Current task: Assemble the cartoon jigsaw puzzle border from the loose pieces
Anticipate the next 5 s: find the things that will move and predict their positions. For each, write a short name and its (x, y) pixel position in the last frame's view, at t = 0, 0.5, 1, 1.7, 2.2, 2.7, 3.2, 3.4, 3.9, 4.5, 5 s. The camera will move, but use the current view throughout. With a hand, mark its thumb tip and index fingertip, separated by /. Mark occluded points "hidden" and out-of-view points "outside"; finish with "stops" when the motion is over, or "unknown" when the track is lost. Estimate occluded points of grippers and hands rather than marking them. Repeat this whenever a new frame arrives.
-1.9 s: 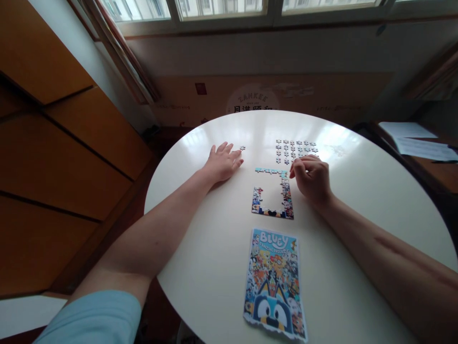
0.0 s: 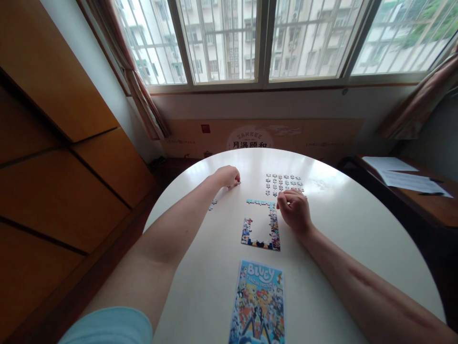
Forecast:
small jigsaw edge piece: (239, 183) (239, 182) (244, 189) (246, 215) stops
left hand: (236, 184)/(238, 182) (235, 184)/(239, 183) (242, 192)/(248, 192) (245, 216)/(250, 218) (245, 215)/(251, 218) (244, 213)/(246, 214) (247, 214)/(246, 215) (247, 214)/(245, 215) (243, 216)/(242, 216) stops
right hand: (280, 193)/(280, 211) (279, 193)/(280, 211) (275, 195)/(280, 212) (257, 209)/(252, 211) (253, 221)/(246, 218) (254, 221)/(250, 221) (254, 221)/(251, 222) (253, 221)/(250, 222) (258, 220)/(255, 222) stops

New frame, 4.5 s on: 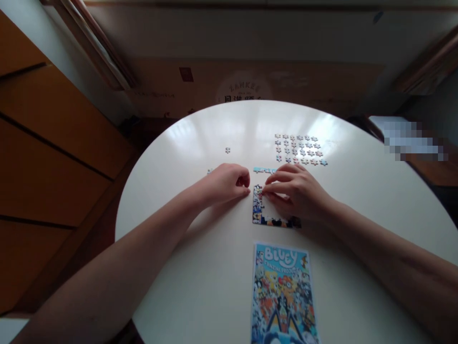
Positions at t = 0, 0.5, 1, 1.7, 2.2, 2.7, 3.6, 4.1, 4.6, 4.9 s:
small jigsaw edge piece: (228, 150) (228, 150) (228, 150) (228, 150) (228, 150) (227, 166) (231, 171) (245, 168) (265, 182) (266, 183)
left hand: (248, 194)/(246, 193) (250, 192)/(247, 191) (249, 189)/(246, 188) (185, 127)/(182, 130) (211, 158)/(214, 156) (226, 165)/(229, 165) (227, 170)/(230, 172) (242, 172)/(242, 172) (262, 184)/(263, 181) (261, 186)/(262, 183)
right hand: (269, 197)/(264, 199) (270, 197)/(265, 199) (269, 196)/(265, 199) (299, 170)/(292, 171) (305, 165)/(298, 165) (300, 166)/(293, 166) (292, 171)/(284, 172) (280, 182)/(271, 183) (272, 187)/(266, 185) (271, 185)/(267, 186)

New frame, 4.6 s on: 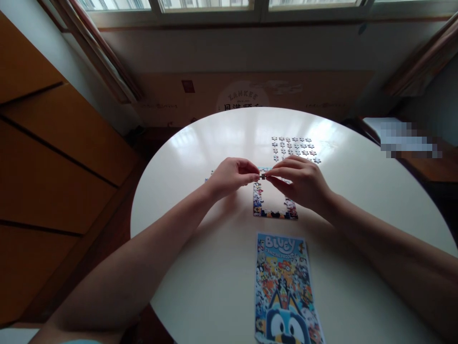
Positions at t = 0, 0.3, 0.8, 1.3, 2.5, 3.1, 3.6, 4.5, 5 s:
small jigsaw edge piece: (263, 176) (263, 177) (258, 178) (258, 178) stops
left hand: (260, 178)/(261, 176) (260, 180)/(260, 178) (251, 177)/(253, 177) (246, 178)/(250, 179) (204, 143)/(206, 142) (241, 180)/(251, 181) (254, 184)/(256, 185) (254, 184)/(255, 188) (251, 180)/(252, 184)
right hand: (269, 180)/(263, 179) (268, 179)/(265, 180) (265, 179)/(264, 181) (265, 179)/(264, 181) (265, 180)/(264, 181) (264, 179)/(262, 182) (262, 180)/(262, 184) (260, 186)/(259, 189) (270, 179)/(270, 182)

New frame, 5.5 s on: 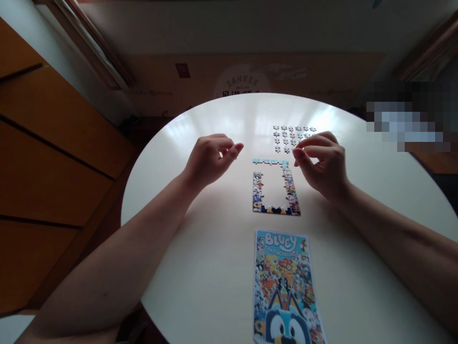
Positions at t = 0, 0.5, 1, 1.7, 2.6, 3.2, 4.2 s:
small bluish jigsaw edge piece: hidden hidden (209, 165) (209, 165) (209, 165) (207, 162) (254, 155)
left hand: (242, 146)/(235, 162) (217, 139)/(218, 163) (207, 128)/(219, 143) (215, 128)/(220, 131) (204, 161)/(207, 163) (204, 164)/(207, 164) (253, 158)/(251, 158)
right hand: (294, 151)/(296, 168) (304, 147)/(298, 173) (302, 146)/(297, 170) (300, 144)/(294, 167) (299, 145)/(293, 166) (297, 144)/(293, 166) (272, 165)/(272, 165)

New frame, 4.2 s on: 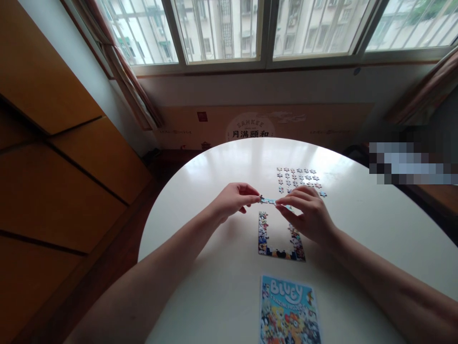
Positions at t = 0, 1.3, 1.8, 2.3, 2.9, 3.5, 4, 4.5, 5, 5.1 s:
small bluish jigsaw edge piece: (262, 198) (270, 208) (271, 216) (271, 219) (269, 220) (265, 210) stops
left hand: (261, 200)/(259, 199) (271, 210)/(268, 207) (257, 199)/(254, 203) (251, 194)/(249, 197) (250, 200)/(248, 203) (259, 214)/(250, 216) (262, 213)/(249, 216) (262, 213)/(250, 217) (258, 214)/(249, 217) (259, 215)/(249, 217)
right hand: (278, 207)/(278, 207) (273, 215)/(269, 214) (274, 218)/(273, 220) (274, 222)/(273, 224) (273, 224)/(273, 218) (269, 211)/(267, 212) (266, 210)/(265, 213) (267, 210)/(264, 212) (266, 214)/(262, 218) (266, 214)/(263, 218)

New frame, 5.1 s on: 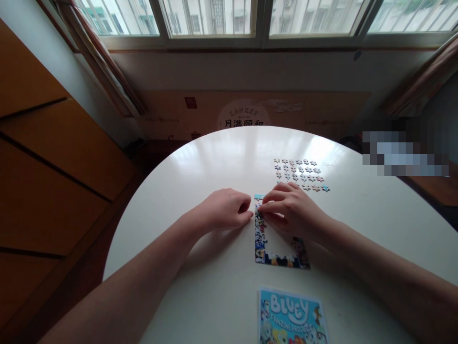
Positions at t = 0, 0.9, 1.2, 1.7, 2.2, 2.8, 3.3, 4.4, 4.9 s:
small blue jigsaw piece: hidden hidden (205, 210) (210, 212) (242, 222) (263, 234) (264, 229) hidden hidden
left hand: (255, 215)/(244, 218) (239, 192)/(229, 198) (201, 194)/(202, 194) (202, 219)/(202, 214) (232, 227)/(235, 223) (257, 238)/(259, 236) (257, 235)/(258, 231) (239, 202)/(253, 201) (242, 205)/(261, 205)
right hand: (264, 213)/(260, 218) (289, 181)/(280, 183) (308, 185)/(301, 185) (312, 208)/(302, 205) (287, 227)/(278, 226) (271, 239)/(266, 236) (273, 234)/(271, 233) (268, 201)/(267, 204) (265, 201)/(265, 204)

